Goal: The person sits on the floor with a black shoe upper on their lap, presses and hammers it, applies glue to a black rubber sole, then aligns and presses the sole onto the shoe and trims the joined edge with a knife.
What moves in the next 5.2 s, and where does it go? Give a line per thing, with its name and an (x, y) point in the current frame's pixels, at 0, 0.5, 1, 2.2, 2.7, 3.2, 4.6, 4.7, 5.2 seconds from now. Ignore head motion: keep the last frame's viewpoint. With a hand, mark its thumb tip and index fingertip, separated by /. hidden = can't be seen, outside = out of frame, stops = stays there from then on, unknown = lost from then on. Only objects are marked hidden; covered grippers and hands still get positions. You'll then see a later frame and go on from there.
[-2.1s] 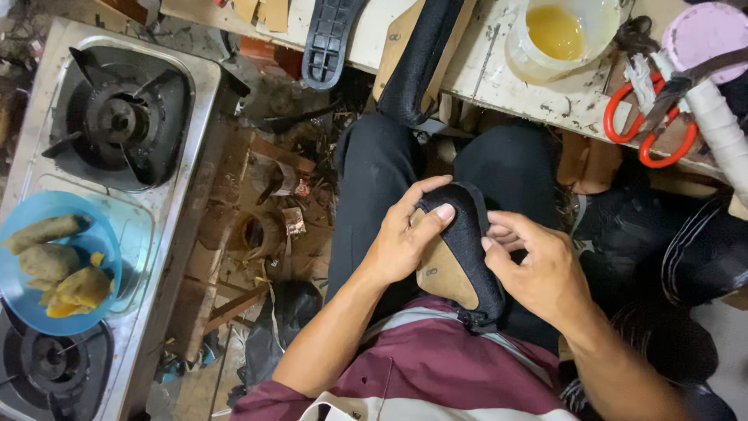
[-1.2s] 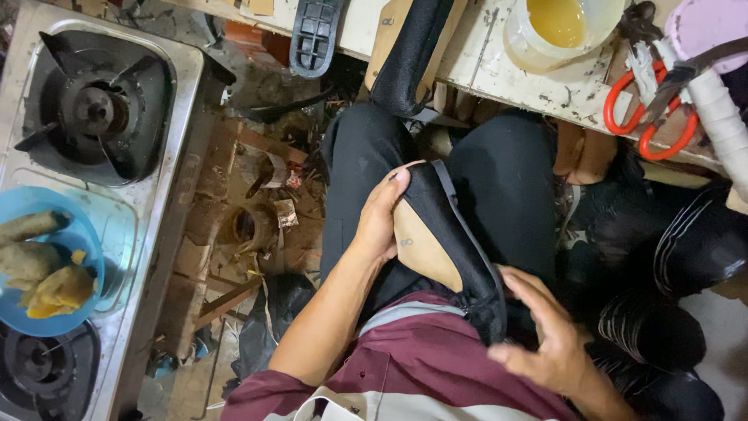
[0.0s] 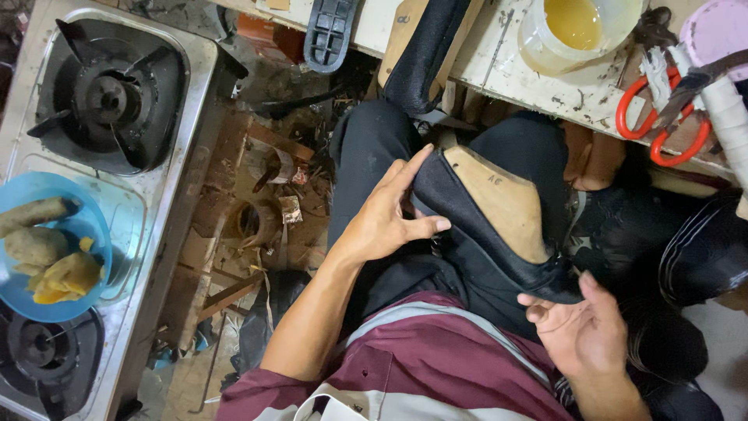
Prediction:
black shoe with sole on wooden last: (493, 225) (456, 249) (449, 236) (445, 233) (442, 234) (440, 233) (448, 246) stops
thin metal glue applicator: (497, 44) (497, 44) (497, 44) (518, 76) (625, 20) (592, 25) (630, 64) (612, 70) (492, 221)
left hand: (441, 229)/(428, 147) (418, 199)/(427, 153) (429, 206)/(436, 162) (427, 198)/(430, 162) (424, 198)/(427, 162) (422, 197)/(424, 163) (424, 210)/(424, 173) stops
right hand: (594, 277)/(568, 272) (516, 283)/(516, 247) (473, 206)/(476, 185) (520, 93)/(527, 85) (644, 36)/(639, 24) (604, 20)/(606, 9) (663, 82)/(653, 80) (663, 79)/(652, 77) (502, 236)/(504, 223)

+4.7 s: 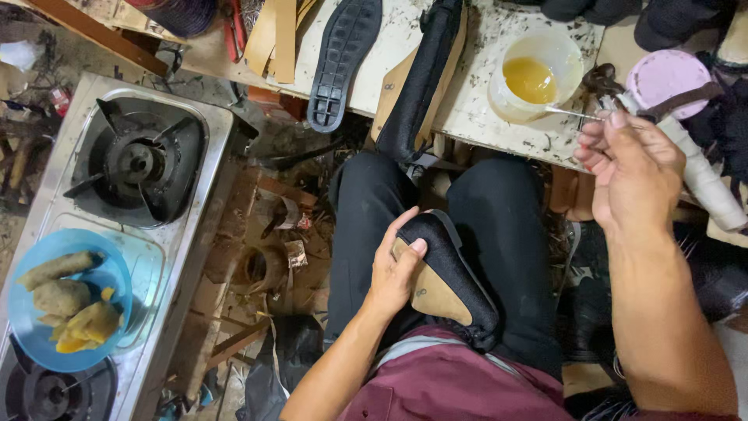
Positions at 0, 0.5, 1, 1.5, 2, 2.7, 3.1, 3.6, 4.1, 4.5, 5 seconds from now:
thin metal glue applicator: (576, 115) (484, 252) (468, 249) (466, 245) (470, 264) (473, 272) (502, 189) (541, 77) (581, 114) (491, 259) (470, 260)
right hand: (621, 120)/(612, 119) (497, 266)/(497, 254) (477, 265)/(482, 254) (475, 264)/(480, 253) (477, 292)/(482, 278) (484, 304)/(487, 292) (584, 180)/(587, 174) (550, 69)/(553, 65) (639, 99)/(626, 104) (505, 276)/(505, 263) (483, 283)/(485, 268)

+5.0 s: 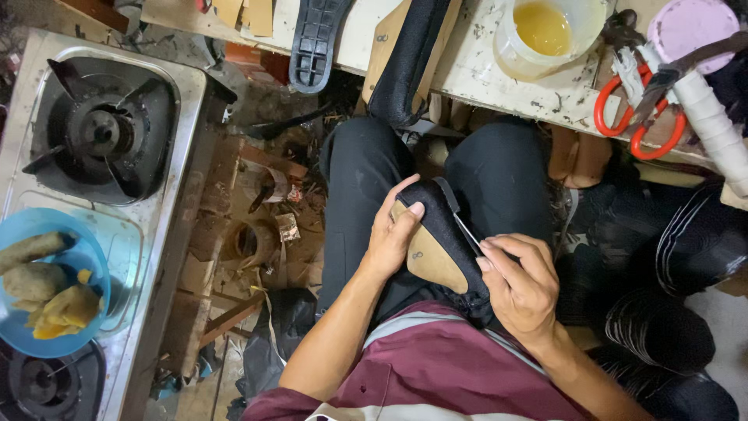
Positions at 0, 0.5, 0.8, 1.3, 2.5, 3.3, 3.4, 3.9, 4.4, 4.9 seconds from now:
thin metal glue applicator: (470, 233) (472, 246) (468, 235) (471, 233) (570, 135) (601, 52) (588, 76) (493, 253) (473, 244) (481, 260)
right hand: (482, 256)/(485, 241) (487, 284)/(487, 268) (481, 265)/(484, 251) (483, 260)/(486, 246) (585, 154)/(588, 140) (654, 53)/(641, 54) (650, 59)/(635, 67) (504, 271)/(505, 257) (485, 271)/(487, 255) (497, 298)/(500, 280)

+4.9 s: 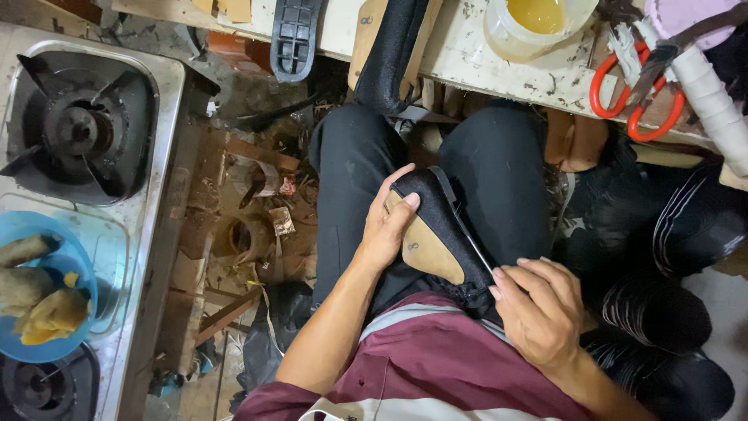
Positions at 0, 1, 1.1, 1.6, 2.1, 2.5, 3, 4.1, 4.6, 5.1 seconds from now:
black shoe with sole on wooden last: (439, 236) (434, 234) (434, 233) (436, 236) (436, 240) (416, 250) (410, 220) (445, 221) outside hidden
thin metal glue applicator: (477, 249) (456, 208) (452, 203) (464, 231) (499, 270) (548, 254) (500, 217) hidden (483, 190) (491, 201)
left hand: (415, 201)/(414, 168) (415, 199)/(414, 168) (415, 198)/(414, 168) (416, 200)/(417, 168) (401, 199)/(406, 164) (358, 197)/(382, 159) (332, 170)/(372, 148) (360, 230)/(373, 226) (164, 72)/(199, 96) unknown
right hand: (493, 287)/(496, 270) (471, 236)/(472, 221) (465, 230)/(466, 214) (479, 269)/(479, 250) (518, 296)/(521, 278) (565, 302)/(563, 276) (460, 290)/(488, 239) (567, 153)/(533, 190) (498, 195)/(483, 192) (467, 200)/(461, 190)

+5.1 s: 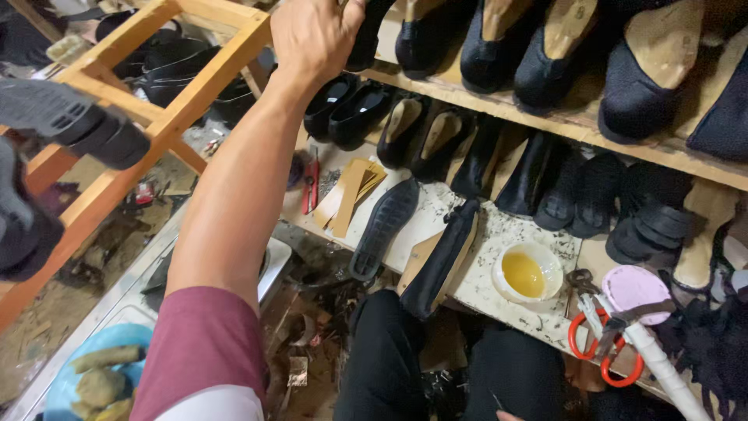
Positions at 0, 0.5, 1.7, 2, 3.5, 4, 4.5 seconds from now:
black shoe upper on wooden last: (441, 260) (441, 260) (417, 254) (431, 364) outside outside outside
thin metal glue applicator: (498, 402) (571, 364) (548, 309) (543, 297) stops
right hand: (476, 395)/(472, 383) (547, 393)/(556, 370) outside outside outside outside outside

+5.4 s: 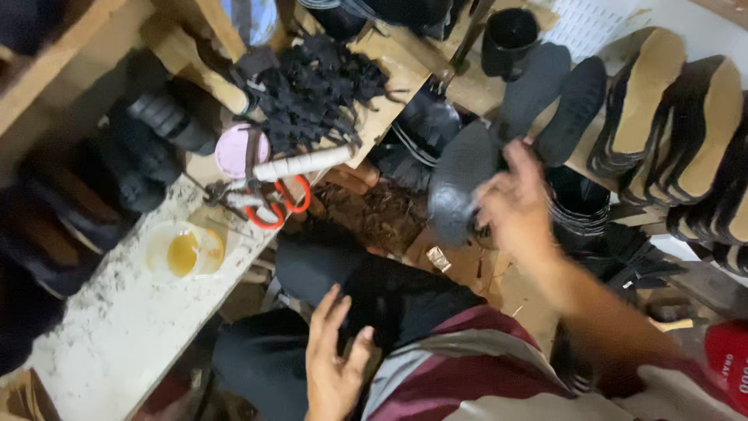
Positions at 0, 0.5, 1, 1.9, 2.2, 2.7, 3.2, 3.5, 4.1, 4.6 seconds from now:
black shoe upper on wooden last: (365, 345) (370, 341) (359, 318) (385, 320) (386, 320) (337, 333) (349, 334) stops
black rubber sole: (460, 184) (538, 113) (537, 105) (537, 105) (537, 105) (537, 105) (537, 105) (537, 105) (537, 105) hidden
black rubber sole: hidden hidden (596, 82) (596, 112) (439, 232) (421, 225) (390, 211) (421, 226) (402, 231) (408, 238)
left hand: (368, 328)/(345, 296) (379, 371)/(344, 323) (371, 344)/(332, 301) (407, 341)/(359, 289) (414, 330)/(366, 274) (300, 341)/(275, 290) (303, 346)/(287, 306) (284, 355)/(284, 310) (264, 359)/(285, 312) (275, 352)/(288, 313)
right hand: (488, 196)/(514, 144) (526, 107)/(534, 87) (556, 105)/(574, 104) (582, 106)/(585, 102) (447, 218)/(440, 208) (428, 225)/(418, 208) (410, 207)/(392, 192) (412, 198)/(374, 201) (388, 192)/(341, 215) (397, 211)/(368, 222)

